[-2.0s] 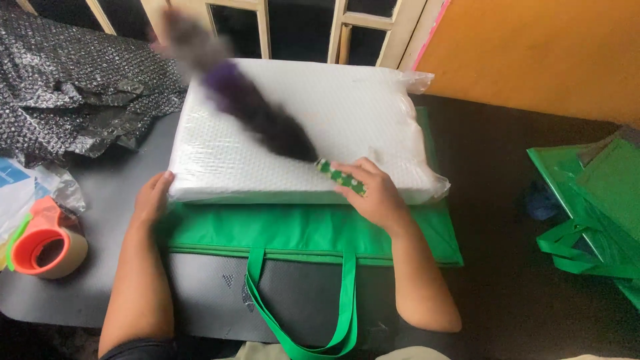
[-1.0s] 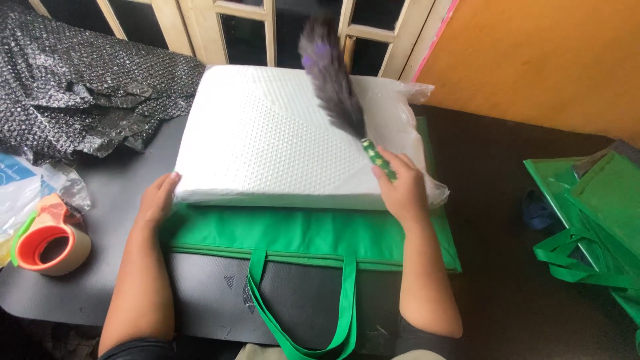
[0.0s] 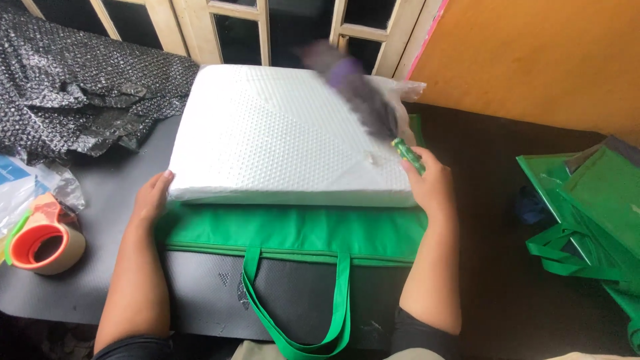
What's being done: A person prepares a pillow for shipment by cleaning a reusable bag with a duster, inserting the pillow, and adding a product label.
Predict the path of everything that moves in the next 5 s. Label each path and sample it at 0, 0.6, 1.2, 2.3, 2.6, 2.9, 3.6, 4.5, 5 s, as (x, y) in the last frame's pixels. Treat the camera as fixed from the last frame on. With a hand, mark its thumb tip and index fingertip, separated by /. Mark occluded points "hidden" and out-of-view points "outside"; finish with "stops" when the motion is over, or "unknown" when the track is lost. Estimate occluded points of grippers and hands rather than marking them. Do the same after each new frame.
feather duster with green handle: (368, 105) (393, 108) (427, 114) (418, 115) (423, 122) (504, 177) hidden (487, 183) (487, 183)
white plastic-wrapped pillow: (295, 136) (295, 136) (295, 136) (300, 136) (302, 137) (307, 137) (326, 191) (322, 198) (417, 311)
green zip bag with clear window: (297, 230) (297, 230) (297, 230) (297, 230) (297, 230) (297, 230) (297, 230) (244, 114) (275, 176)
left hand: (174, 169)/(173, 172) (174, 170)/(175, 174) (167, 175)/(174, 180) (166, 175)/(173, 179) (167, 174)/(173, 180) (169, 174)/(166, 162) (53, 229)/(83, 127) (191, 187)/(196, 172) (266, 279)/(290, 249)
right hand: (402, 163)/(411, 149) (427, 170)/(434, 149) (485, 196)/(487, 180) (473, 190)/(472, 175) (479, 192)/(480, 179) (480, 213)/(492, 210) (482, 226)/(541, 154) (309, 243)/(301, 236) outside

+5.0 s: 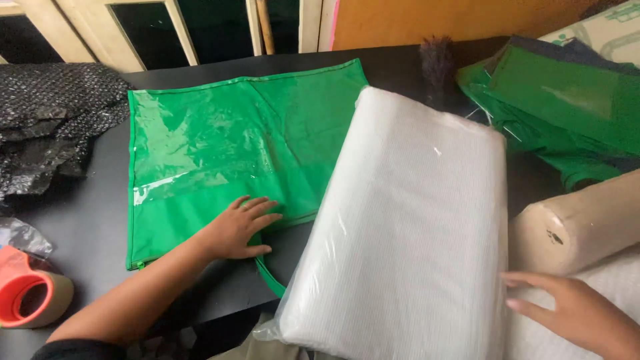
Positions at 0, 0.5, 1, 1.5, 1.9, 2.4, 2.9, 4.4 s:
white plastic-wrapped pillow: (405, 230) (406, 226) (439, 180) (387, 212) (403, 203) (372, 245) (355, 257) (327, 182)
green zip bag with clear window: (240, 160) (240, 152) (224, 154) (202, 151) (202, 158) (222, 136) (222, 123) (232, 121)
left hand: (269, 251)/(281, 217) (313, 221)/(321, 193) (265, 140)/(258, 127) (268, 187)/(263, 167) (217, 191)/(212, 186) (175, 64)/(199, 74) (149, 55)/(167, 49) (205, 229)/(203, 223)
right hand: (510, 303)/(500, 280) (314, 202)/(321, 199) (363, 235)/(386, 231) (291, 208)/(306, 206) (322, 240)/(345, 239) (278, 280)/(298, 270) (255, 319)/(272, 305) (239, 304)/(235, 272)

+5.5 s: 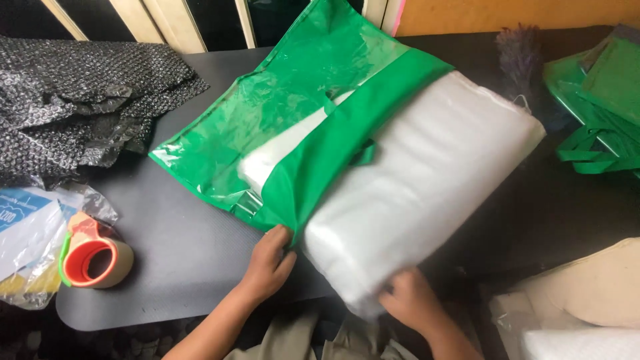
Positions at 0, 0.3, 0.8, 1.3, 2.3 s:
white plastic-wrapped pillow: (395, 180) (374, 153) (321, 168) (321, 168) (293, 128)
green zip bag with clear window: (305, 125) (301, 119) (288, 130) (281, 139) (287, 158)
left hand: (288, 253)/(284, 252) (279, 248)/(275, 245) (192, 256)/(186, 255) (366, 312)/(374, 310) (385, 207)/(387, 189)
right hand: (380, 291)/(386, 293) (300, 229)/(309, 225) (283, 273)/(264, 245) (444, 163)/(443, 155) (465, 192)/(465, 187)

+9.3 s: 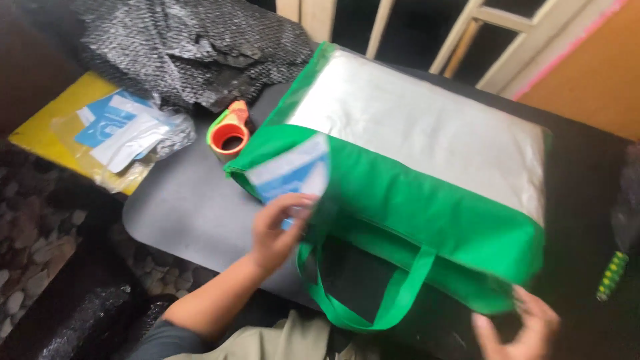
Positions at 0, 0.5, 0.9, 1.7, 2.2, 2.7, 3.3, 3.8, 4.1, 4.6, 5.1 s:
green zip bag with clear window: (395, 175) (395, 175) (392, 169) (408, 200) (395, 184) (390, 177) (396, 180) (395, 181) (397, 181) (391, 176) (388, 177)
blue and white product label: (292, 180) (425, 272) outside (392, 253) (412, 151) (415, 141) (395, 134) stops
left hand: (305, 214)/(308, 207) outside/(416, 330) (309, 325)/(320, 295) outside outside/(339, 344) (234, 181)/(235, 173) (237, 209)/(237, 201) (225, 199)/(222, 196) (219, 185)/(209, 179) (211, 175)/(203, 173) (207, 177)/(198, 174)
right hand: (478, 315)/(516, 292) (423, 308)/(419, 308) outside (408, 265)/(403, 272) (419, 212)/(411, 216) (353, 203)/(356, 200) (218, 232)/(242, 218) (232, 210)/(231, 213) (276, 225)/(276, 231) (417, 267)/(422, 283) (557, 330)/(554, 341)

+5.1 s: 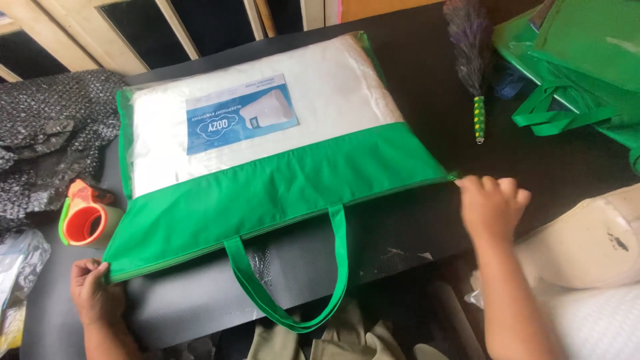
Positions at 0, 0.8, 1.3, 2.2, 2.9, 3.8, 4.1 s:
feather duster with green handle: (472, 65) (473, 59) (238, 179) (234, 62) (288, 173) (322, 42) (283, 136)
green zip bag with clear window: (272, 152) (268, 165) stops
left hand: (107, 265)/(94, 269) (77, 250)/(68, 242) (64, 203)/(87, 199) (102, 178)/(90, 184) (90, 185)/(95, 184) stops
right hand: (464, 184)/(468, 192) (466, 113)/(480, 110) (341, 123)/(338, 114) (329, 99)/(332, 82) (399, 121)/(389, 109) (401, 74)/(402, 67) (399, 102)/(392, 99)

